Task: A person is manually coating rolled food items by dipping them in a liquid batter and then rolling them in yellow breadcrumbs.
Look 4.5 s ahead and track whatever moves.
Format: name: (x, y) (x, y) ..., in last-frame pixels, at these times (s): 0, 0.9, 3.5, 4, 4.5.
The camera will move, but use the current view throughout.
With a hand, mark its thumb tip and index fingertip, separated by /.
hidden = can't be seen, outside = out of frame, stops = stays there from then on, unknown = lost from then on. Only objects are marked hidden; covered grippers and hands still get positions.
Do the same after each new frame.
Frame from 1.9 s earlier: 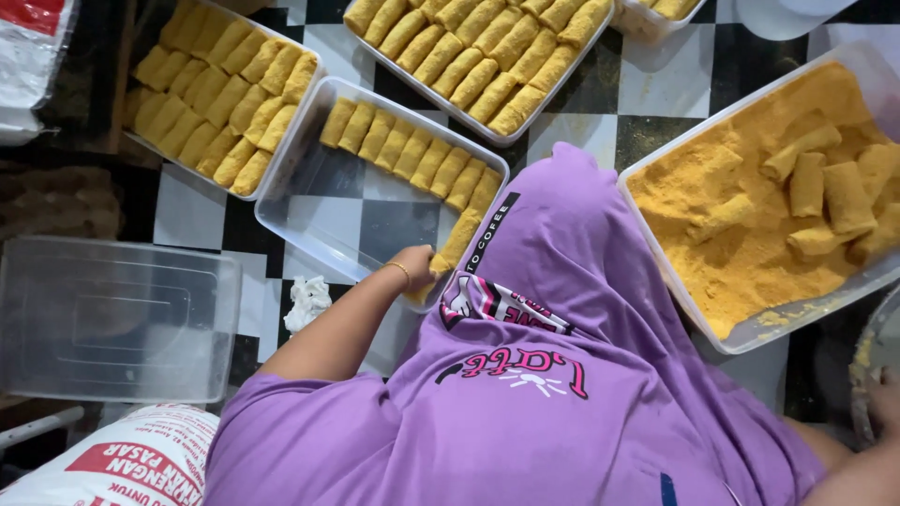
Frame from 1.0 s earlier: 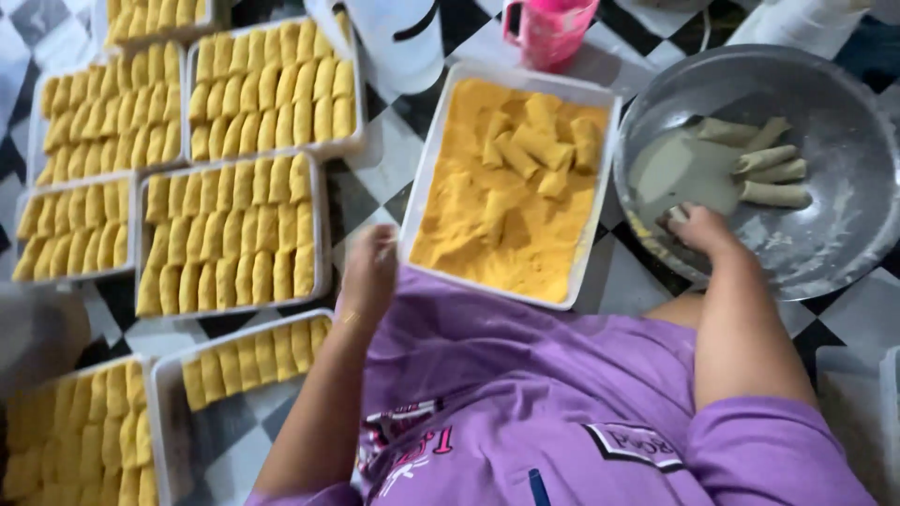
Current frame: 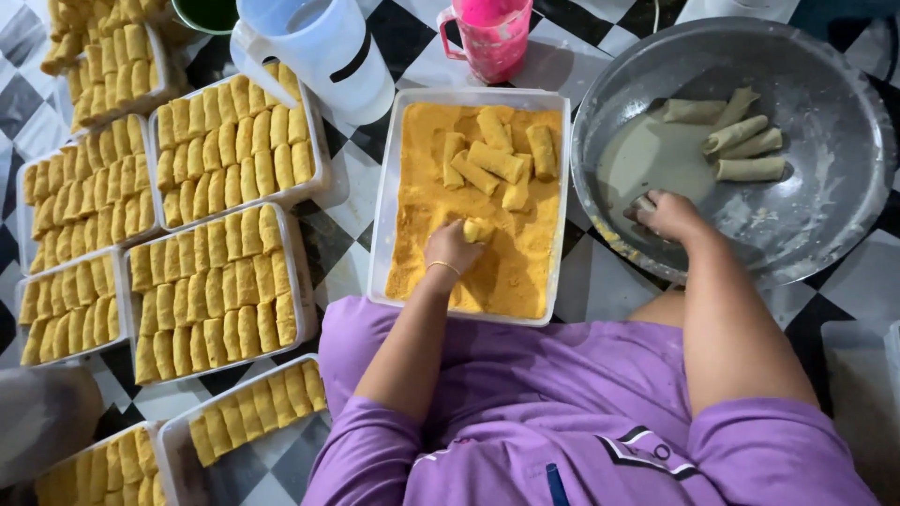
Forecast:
breaded roll: (477, 231) (451, 212) (343, 450) (334, 461) (334, 461)
left hand: (485, 248)/(466, 230) (465, 219)/(450, 190) (331, 443)/(338, 427) (278, 342)/(278, 314) (525, 135)/(515, 130)
right hand: (632, 221)/(646, 204) (633, 226)/(646, 211) (605, 197)/(615, 188) (637, 205)/(647, 194) (621, 216)/(629, 206)

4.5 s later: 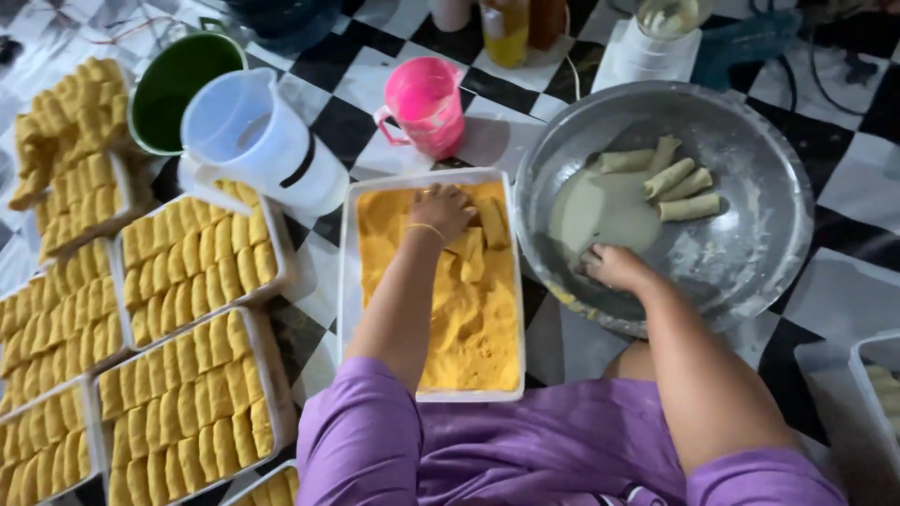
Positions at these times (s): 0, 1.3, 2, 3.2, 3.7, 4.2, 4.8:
breaded roll: hidden (440, 321) (384, 329) outside outside stops
breaded roll: hidden (432, 302) (405, 302) outside (308, 505) outside outside
left hand: (472, 209)/(463, 204) (435, 320)/(425, 295) (422, 315)/(403, 298) (320, 502)/(302, 502) outside/(305, 497) outside (372, 372)/(379, 354)

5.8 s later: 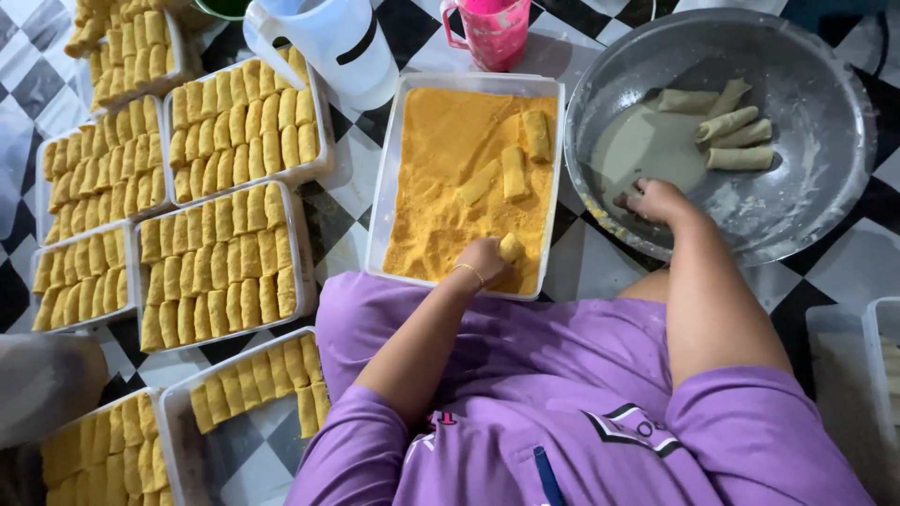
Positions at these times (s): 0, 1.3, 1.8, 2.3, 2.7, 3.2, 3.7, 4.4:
breaded roll: (492, 249) (240, 418) (304, 453) stops
breaded roll: (510, 249) (254, 422) (291, 435) (300, 446) hidden hidden hidden hidden
breaded roll: (536, 135) hidden hidden hidden hidden (518, 145) (465, 254) (468, 216)
breaded roll: (515, 173) (515, 173) (515, 173) (515, 173) (515, 173) hidden hidden (455, 235)
left hand: (516, 272)/(500, 258) (258, 427)/(247, 416) (312, 443)/(301, 438) (305, 443)/(297, 443) (273, 301)/(260, 289) (534, 144)/(526, 139) (428, 233)/(437, 214) (474, 234)/(452, 221)

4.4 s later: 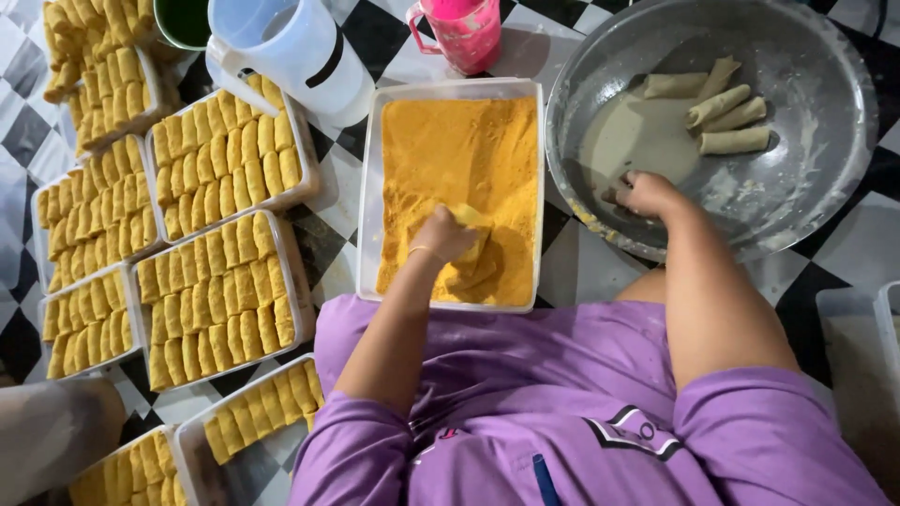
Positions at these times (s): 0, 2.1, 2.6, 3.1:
breaded roll: (468, 218) (296, 415) (281, 414) (303, 440)
breaded roll: (457, 239) (296, 435) stops
left hand: (476, 235)/(453, 224) (313, 420)/(297, 414) (295, 413)/(281, 414) (302, 429)/(297, 440)

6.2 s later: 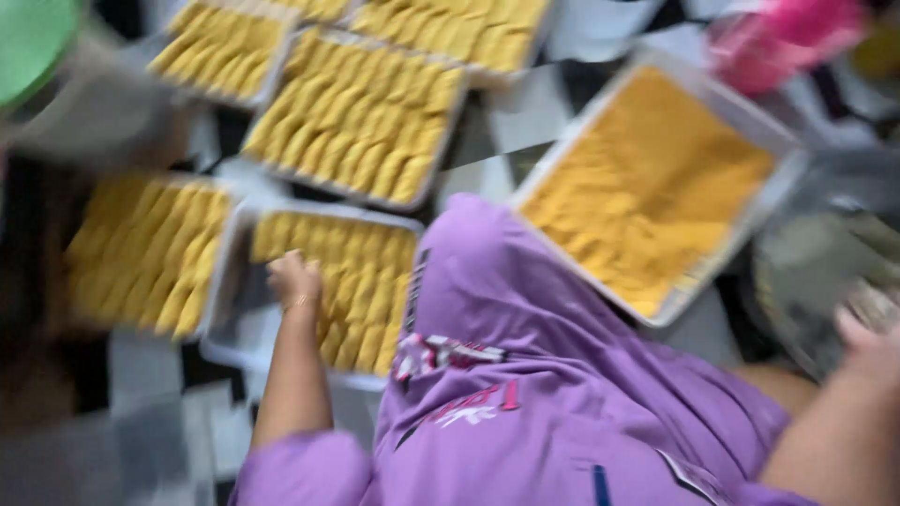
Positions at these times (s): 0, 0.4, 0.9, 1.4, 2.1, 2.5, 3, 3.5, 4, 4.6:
spring roll: hidden (671, 251) (645, 254) (657, 247) (702, 144) stops
spring roll: hidden outside outside outside outside (717, 233) (667, 244) (705, 203) (748, 157) (748, 157)
spring roll: hidden outside outside outside outside outside outside (867, 294) (885, 293) (692, 237)
left hand: (321, 266)/(309, 255) (623, 184)/(608, 161) (646, 266)/(637, 231) (681, 198)/(667, 191) (646, 226)/(629, 178) (649, 233)/(638, 231) (673, 247)/(665, 236) (653, 276)/(671, 245) (688, 221)/(694, 184) (701, 211)/(666, 231)

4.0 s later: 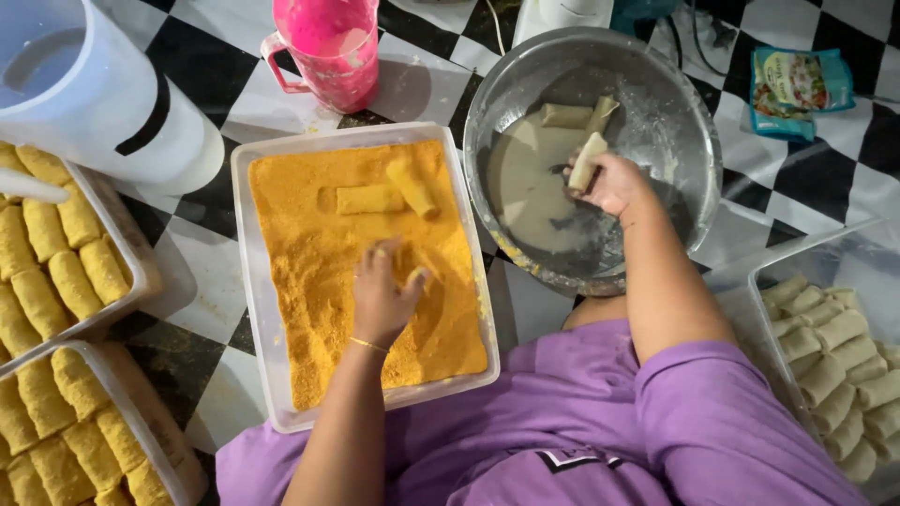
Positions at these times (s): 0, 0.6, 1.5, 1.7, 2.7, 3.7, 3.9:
spring roll: (586, 163) (443, 272) (434, 277) (419, 259) (364, 218) stops
spring roll: (619, 134) (619, 134) (567, 183) (582, 163) (377, 175) stops
spring roll: (567, 117) (567, 117) (567, 117) (567, 117) (577, 118) (547, 166) (431, 297)
left hand: (427, 275)/(399, 241) (426, 259)/(424, 276) (451, 289)/(427, 255) (435, 280)/(412, 257) (422, 272)/(389, 262) (419, 302)/(394, 285) (412, 265)/(410, 281)
right hand: (589, 155)/(582, 153) (487, 201)/(477, 191) (564, 173)/(566, 166) (568, 146)/(575, 140) (594, 121)/(594, 119) (535, 199)/(543, 138) (459, 254)/(449, 240)

